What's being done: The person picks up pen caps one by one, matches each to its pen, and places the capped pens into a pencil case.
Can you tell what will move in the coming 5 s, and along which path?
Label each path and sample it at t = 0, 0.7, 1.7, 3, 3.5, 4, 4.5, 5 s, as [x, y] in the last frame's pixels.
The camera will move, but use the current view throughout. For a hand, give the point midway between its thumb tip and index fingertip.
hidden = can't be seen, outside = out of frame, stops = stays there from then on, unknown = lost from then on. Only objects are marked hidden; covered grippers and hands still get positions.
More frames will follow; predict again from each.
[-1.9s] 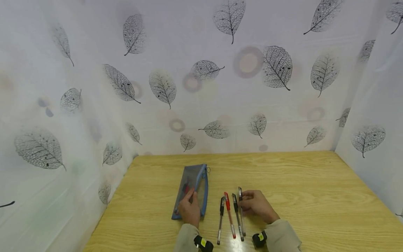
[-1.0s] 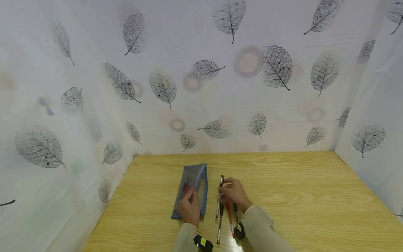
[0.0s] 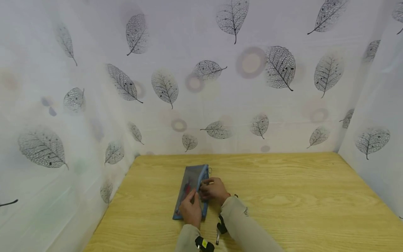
black-capped clear pen: [239, 219] [239, 219] [239, 219] [241, 218] [242, 218] [242, 217] [242, 216] [234, 204]
right hand: [202, 186] [214, 182] [237, 200] [237, 206] [238, 206] [238, 204] [239, 204] [233, 191]

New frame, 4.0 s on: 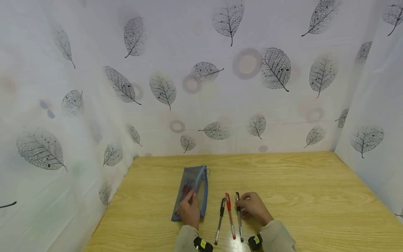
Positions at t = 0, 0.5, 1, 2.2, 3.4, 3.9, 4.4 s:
black-capped clear pen: [240, 216] [240, 215] [232, 204] [202, 192] hidden hidden hidden
right hand: [237, 204] [237, 204] [231, 191] [204, 186] [223, 191] [229, 198] [229, 202]

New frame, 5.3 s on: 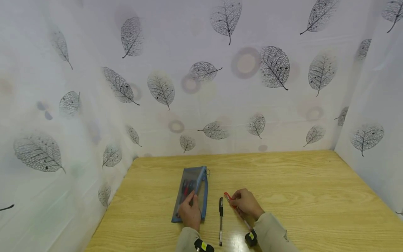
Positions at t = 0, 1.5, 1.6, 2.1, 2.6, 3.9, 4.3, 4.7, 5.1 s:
red-capped clear pen: [239, 212] [237, 208] [236, 207] [233, 202] [223, 194] hidden hidden hidden hidden
right hand: [230, 203] [230, 198] [230, 197] [229, 190] [222, 183] [205, 189] [210, 188] [219, 195] [222, 200]

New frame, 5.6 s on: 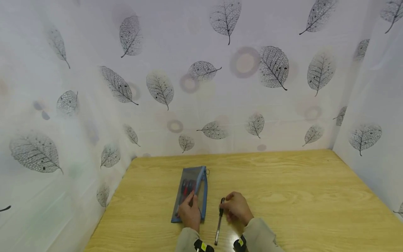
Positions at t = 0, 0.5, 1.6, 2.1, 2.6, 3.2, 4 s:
black-capped clear pen: [219, 221] [226, 222] [223, 216] [220, 210] [214, 202] [205, 197] hidden
right hand: [222, 204] [222, 208] [221, 200] [219, 196] [213, 189] [206, 185] [205, 186]

